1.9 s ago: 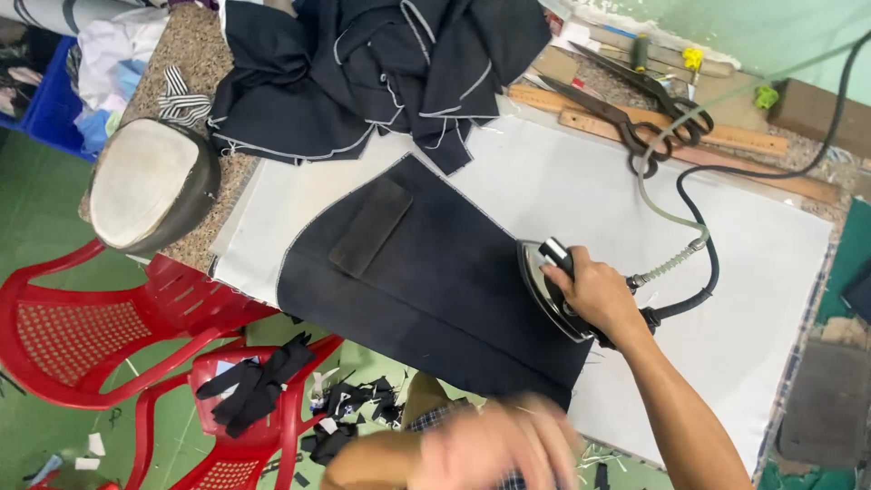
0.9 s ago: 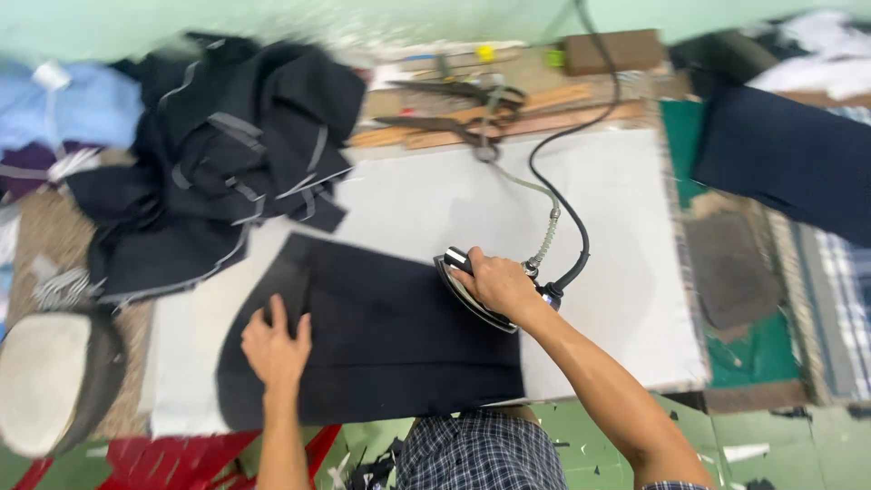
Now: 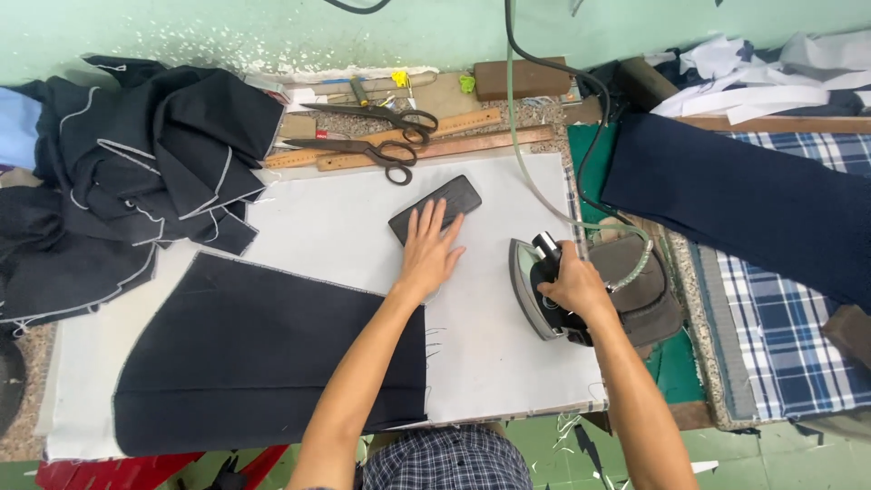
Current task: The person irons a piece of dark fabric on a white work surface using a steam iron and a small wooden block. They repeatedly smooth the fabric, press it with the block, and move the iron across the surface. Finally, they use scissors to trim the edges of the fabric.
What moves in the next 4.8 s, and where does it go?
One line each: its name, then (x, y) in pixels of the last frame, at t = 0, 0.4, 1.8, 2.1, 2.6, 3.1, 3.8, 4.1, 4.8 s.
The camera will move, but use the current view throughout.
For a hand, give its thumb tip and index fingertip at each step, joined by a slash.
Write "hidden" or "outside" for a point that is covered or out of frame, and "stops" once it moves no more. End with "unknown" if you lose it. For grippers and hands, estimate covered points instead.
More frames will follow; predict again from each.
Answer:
steam iron: (555, 291) (553, 290) (536, 272) (536, 272) (536, 272) (536, 272) (530, 292) (520, 334) (511, 338)
dark wooden block: (435, 211) (434, 212) (434, 212) (434, 212) (434, 212) (434, 212) (443, 211) (437, 210) (179, 340)
dark navy fabric piece: (265, 357) (265, 357) (265, 357) (265, 357) (282, 342) (258, 314) stops
left hand: (459, 249)/(459, 218) (322, 301)/(306, 275) (288, 323)/(270, 293) (239, 299)/(229, 275) (189, 254)/(174, 256) (301, 337)/(285, 304) (446, 247)/(430, 207) (446, 231)/(442, 198) (214, 351)/(189, 340)
right hand: (543, 285)/(560, 252) (555, 282)/(560, 243) (434, 332)/(432, 319) (403, 318)/(415, 286) (406, 287)/(416, 281) (366, 344)/(366, 322) (521, 276)/(542, 269) (506, 329)/(522, 315) (496, 317)/(509, 321)

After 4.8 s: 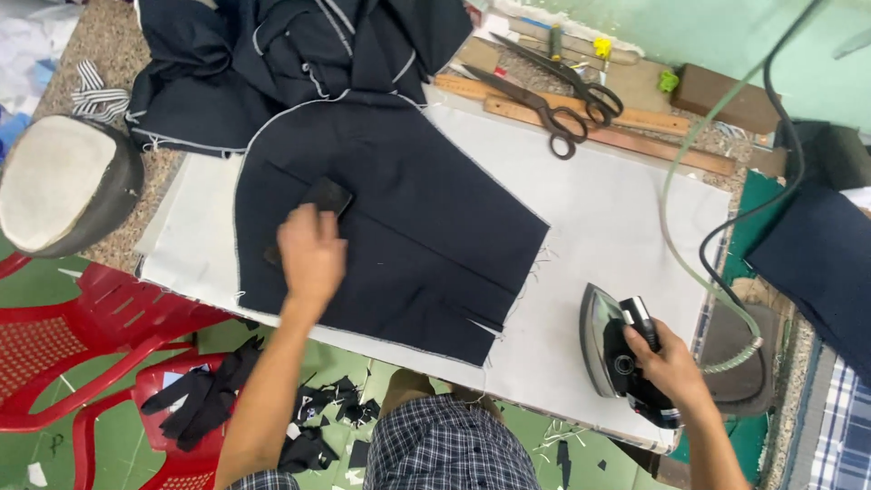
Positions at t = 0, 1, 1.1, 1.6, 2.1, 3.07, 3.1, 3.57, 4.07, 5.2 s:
steam iron: (627, 354) (422, 282) (428, 288) (442, 303) (405, 275) (477, 289) (478, 289) (491, 300) (511, 333) (487, 340)
left hand: (339, 242)/(325, 223) (545, 359)/(503, 322) (547, 360)/(505, 322) (548, 363)/(510, 325) (544, 362)/(509, 325) (542, 360)/(516, 333) (542, 360)/(516, 334) (500, 349)/(481, 345) (355, 294)/(333, 291) (337, 347)/(345, 345)
right hand: (628, 330)/(631, 338) (381, 273)/(404, 258) (390, 284)/(407, 263) (409, 304)/(429, 281) (372, 271)/(391, 247) (447, 282)/(461, 255) (448, 282)/(462, 255) (462, 289)/(479, 264) (487, 324)/(506, 304) (467, 321)/(494, 315)

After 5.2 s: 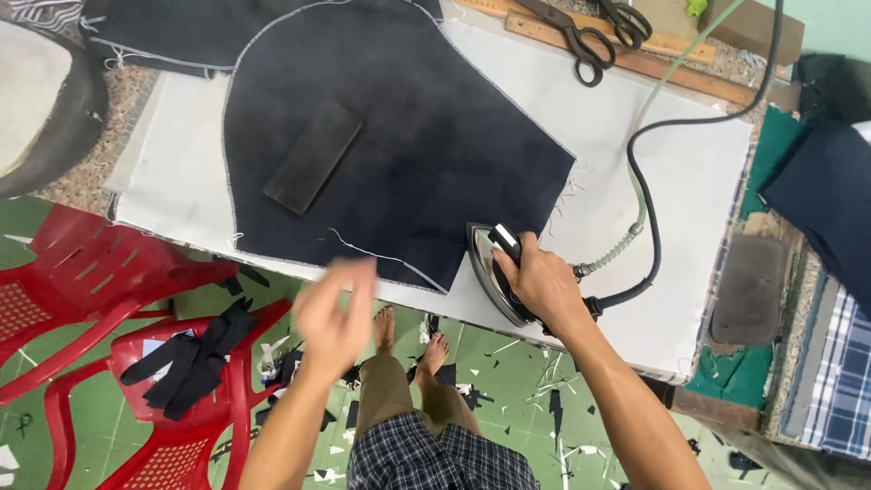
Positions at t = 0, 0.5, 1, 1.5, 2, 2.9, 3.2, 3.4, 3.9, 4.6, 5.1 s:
steam iron: (514, 276) (508, 281) (501, 280) (501, 282) (502, 280) (510, 288) (507, 286) (510, 286) (508, 289) stops
dark wooden block: (313, 158) (313, 158) (313, 158) (313, 158) (326, 162) (330, 180) stops
left hand: (367, 277)/(377, 274) (347, 150)/(309, 110) outside (333, 159)/(296, 106) (339, 192)/(330, 150) (347, 199)/(328, 158) (348, 198)/(329, 158) (348, 199)/(328, 157) (349, 199)/(330, 159) (346, 190)/(328, 160) (330, 182)/(330, 163)
right hand: (496, 256)/(522, 250) (495, 257)/(519, 261) (494, 259)/(521, 260) (488, 262)/(519, 262) (501, 260)/(518, 235) (493, 261)/(517, 267) (493, 256)/(517, 263) (494, 257)/(519, 264) (491, 264)/(521, 263) (490, 268)/(520, 269) (500, 276)/(523, 268)

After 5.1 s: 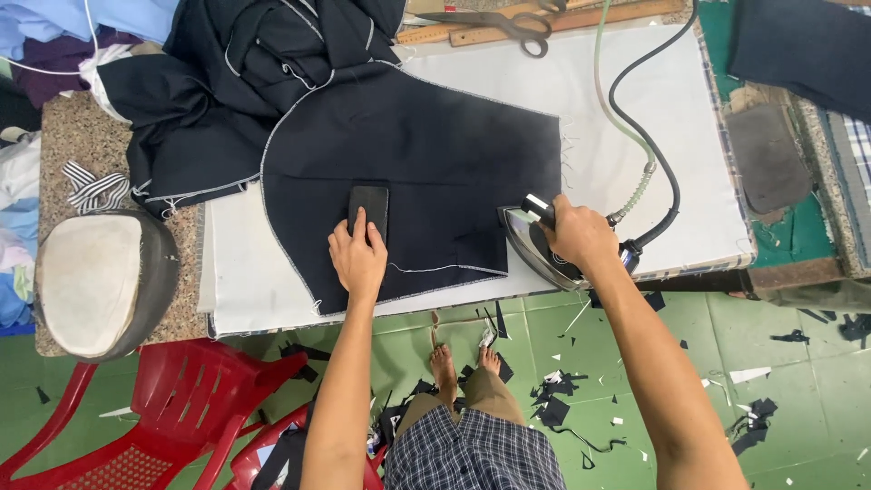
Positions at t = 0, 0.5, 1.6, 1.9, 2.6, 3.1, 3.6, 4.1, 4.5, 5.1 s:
steam iron: (553, 245) (554, 245) (553, 244) (554, 246) (554, 244) (553, 244) (567, 219) (599, 217) (601, 220) (551, 208)
dark wooden block: (367, 226) (367, 226) (368, 226) (369, 226) (368, 226) (368, 224) (395, 232) (397, 241) (397, 241) (397, 227)
left hand: (369, 225)/(362, 211) (370, 225)/(361, 211) (370, 225)/(361, 211) (370, 225)/(361, 211) (369, 223)/(361, 210) (380, 223)/(362, 210) (416, 233)/(387, 221) (565, 243)/(537, 217) (558, 250)/(529, 223) (423, 229)/(371, 212)
right hand: (543, 233)/(559, 219) (551, 236)/(560, 218) (551, 241)/(561, 219) (552, 239)/(561, 218) (550, 238)/(558, 217) (543, 236)/(552, 218) (558, 215)/(560, 200) (599, 217)/(600, 206) (607, 229)/(607, 213) (539, 208)/(547, 190)

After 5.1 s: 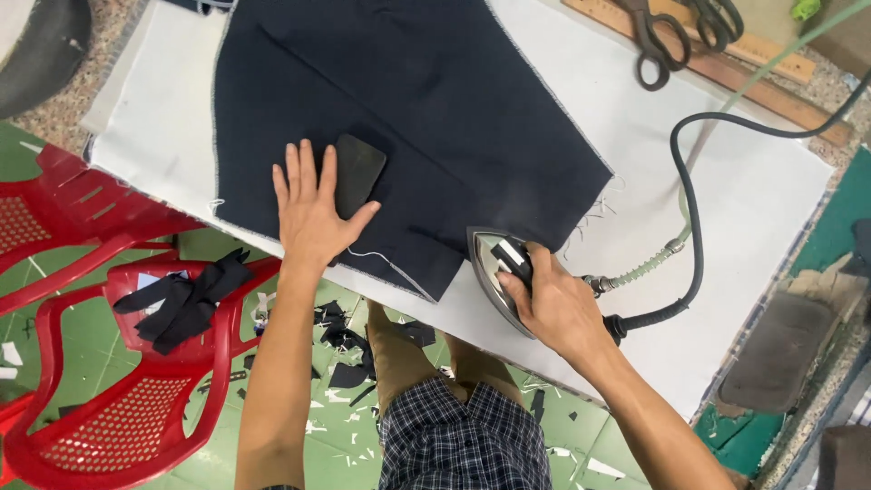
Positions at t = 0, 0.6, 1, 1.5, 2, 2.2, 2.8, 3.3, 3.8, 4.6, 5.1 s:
steam iron: (519, 283) (533, 307) (517, 284) (568, 332) (693, 311) (693, 305) (679, 304) (681, 307) (680, 306) (679, 308) (525, 281)
dark wooden block: (348, 184) (346, 186) (344, 183) (440, 246) (522, 292) (521, 291) (312, 149) (313, 157) stops
left hand: (379, 204)/(331, 147) (374, 205)/(339, 150) (370, 202)/(339, 158) (466, 260)/(464, 213) (536, 311)/(533, 273) (533, 313)/(533, 272) (348, 167)/(326, 136) (566, 414)/(573, 403) (517, 319)/(496, 303) (538, 363)/(532, 316) (433, 315)/(426, 312)
right hand: (505, 276)/(530, 258) (522, 306)/(546, 293) (505, 278)/(530, 268) (554, 329)/(578, 321) (713, 269)/(738, 288) (711, 261)/(738, 280) (692, 264)/(724, 282) (695, 266)/(723, 283) (691, 267)/(721, 283) (706, 278)/(704, 278) (517, 269)/(533, 229)

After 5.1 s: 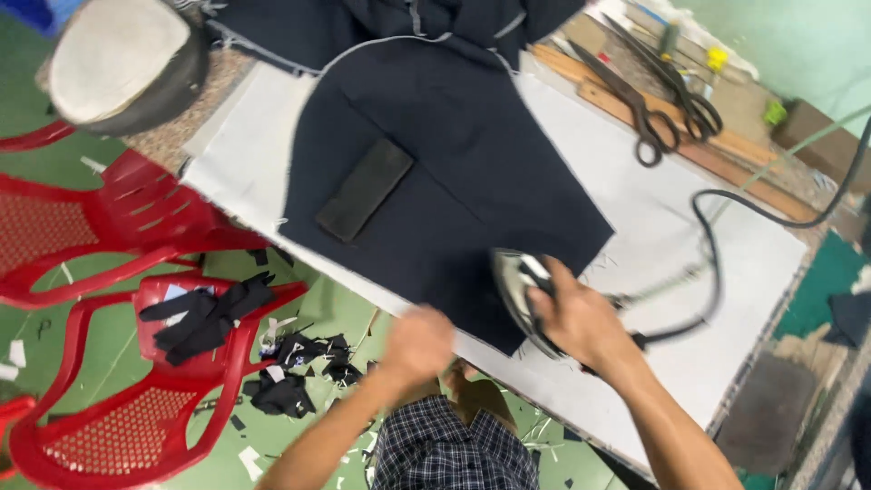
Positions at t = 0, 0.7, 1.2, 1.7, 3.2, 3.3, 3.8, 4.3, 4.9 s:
steam iron: (539, 305) (469, 285) (491, 302) (482, 300) (484, 344) (489, 345) (484, 306) (468, 281) (505, 308)
left hand: (450, 337)/(444, 334) (585, 356)/(537, 317) (605, 370)/(581, 348) (596, 349)/(551, 324) (620, 374)/(591, 339) (631, 386)/(607, 356) (586, 359)/(560, 344) (594, 345)/(547, 321) (516, 376)/(507, 365)
right hand: (534, 292)/(547, 263) (429, 267)/(454, 258) (454, 287)/(479, 276) (450, 285)/(474, 268) (447, 339)/(470, 321) (456, 339)/(476, 323) (450, 298)/(474, 276) (437, 271)/(446, 241) (473, 297)/(491, 273)

